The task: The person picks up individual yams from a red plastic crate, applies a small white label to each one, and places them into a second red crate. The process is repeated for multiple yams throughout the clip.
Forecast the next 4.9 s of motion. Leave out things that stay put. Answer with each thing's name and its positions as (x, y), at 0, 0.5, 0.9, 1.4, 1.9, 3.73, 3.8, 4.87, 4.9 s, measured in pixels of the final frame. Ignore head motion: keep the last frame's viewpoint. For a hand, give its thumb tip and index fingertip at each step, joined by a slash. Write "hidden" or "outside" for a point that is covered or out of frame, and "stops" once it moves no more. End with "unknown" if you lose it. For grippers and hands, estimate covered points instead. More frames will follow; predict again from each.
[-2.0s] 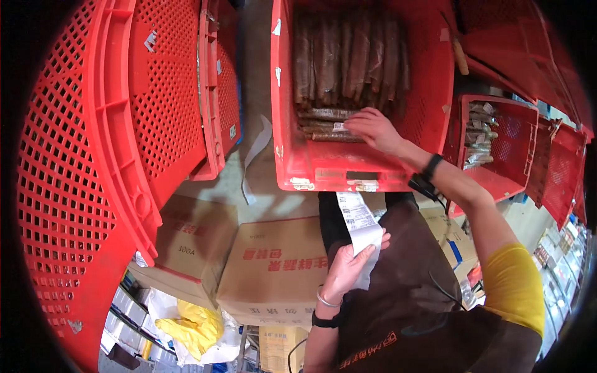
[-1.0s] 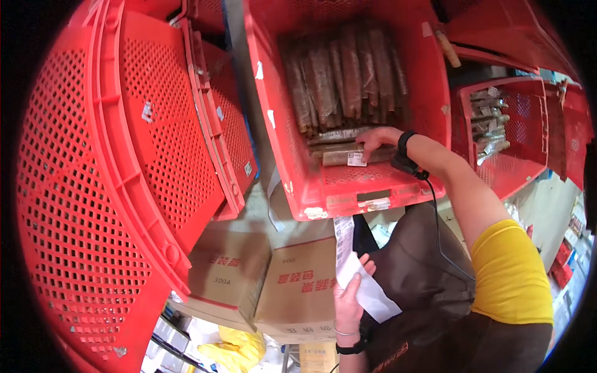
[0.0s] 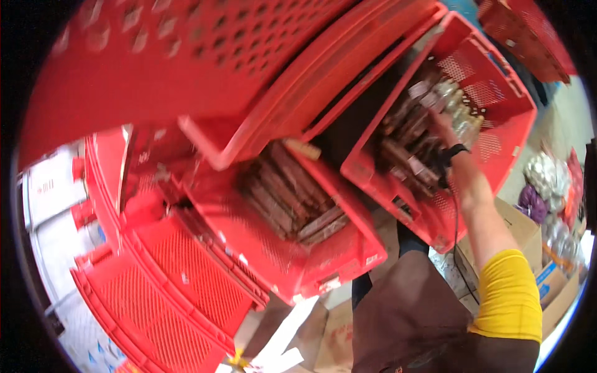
long white label strip: (278, 345) (285, 316) (298, 316) (297, 325) (295, 326) (292, 336) (292, 335) (285, 318) (286, 319)
plastic-wrapped yam pack: (319, 223) (319, 223) (319, 223) (319, 223) (317, 228) (449, 148) (442, 141) hidden hidden
small white label: hidden hidden (303, 300) (322, 220) hidden (458, 134) hidden hidden hidden
left hand: (262, 369)/(248, 364) (315, 331)/(319, 324) (323, 340)/(331, 333) (302, 336)/(309, 324) (297, 333)/(303, 323) (262, 328)/(273, 313) (262, 322)/(272, 309) (307, 345)/(314, 337) (307, 344)/(313, 335)
right hand: (428, 107)/(431, 117) (315, 337)/(293, 330) (303, 295)/(302, 295) (338, 222)/(329, 215) (323, 225)/(321, 219) (446, 142)/(443, 133) (447, 124)/(443, 121) (300, 272)/(298, 271) (301, 258)/(297, 255)

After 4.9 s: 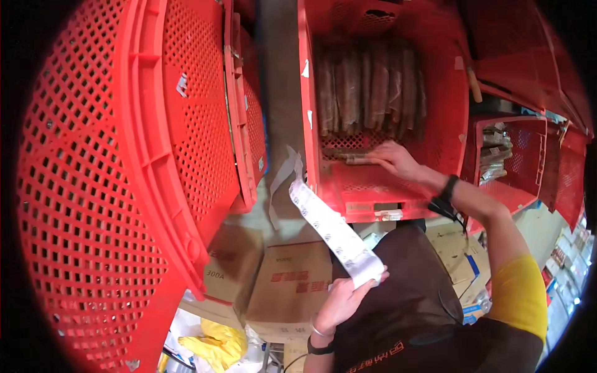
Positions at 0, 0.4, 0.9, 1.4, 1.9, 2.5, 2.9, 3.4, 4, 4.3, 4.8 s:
long white label strip: (336, 233) (334, 244) (283, 289) (302, 279) (328, 299) (488, 228) (528, 203) (353, 137) (351, 182) (307, 176) (300, 180)
plastic-wrapped yam pack: (356, 157) (356, 157) (350, 160) (364, 163) (503, 181) (530, 248) (539, 202) (485, 178) (492, 169) stops
small white label: (357, 160) (368, 160) (363, 163) (376, 170) (493, 197) (529, 197) (540, 197) (485, 175) hidden hidden hidden
left hand: (372, 280)/(380, 268) (365, 274)/(367, 260) (278, 306)/(280, 290) (297, 290)/(302, 275) (337, 322)/(329, 276) (511, 210)/(495, 173) (555, 179)/(528, 149) (333, 150)/(314, 118) (404, 244)/(412, 234) (359, 238)/(372, 231) (332, 226)/(345, 218)
right hand: (375, 163)/(369, 157) (392, 166)/(381, 161) (363, 170)/(359, 149) (373, 176)/(363, 164) (511, 191)/(481, 150) (526, 253)/(531, 233) (537, 204)/(536, 199) (491, 169)/(488, 175) (416, 248)/(414, 219) (374, 197)/(365, 210) (343, 215)/(325, 204)

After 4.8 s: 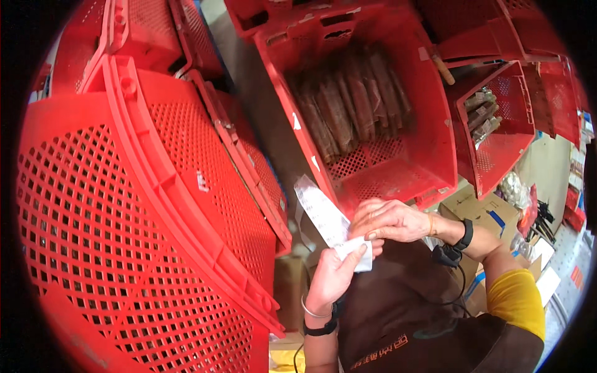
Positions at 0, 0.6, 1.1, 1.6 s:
long white label strip: (328, 222) (306, 220) (344, 217) (325, 217)
left hand: (365, 250)/(372, 237) (307, 232)/(313, 218) (361, 241)/(368, 235) (335, 228)/(343, 218)
right hand: (371, 241)/(354, 237) (334, 153)/(330, 137) (357, 199)/(357, 207) (354, 136)/(350, 118)

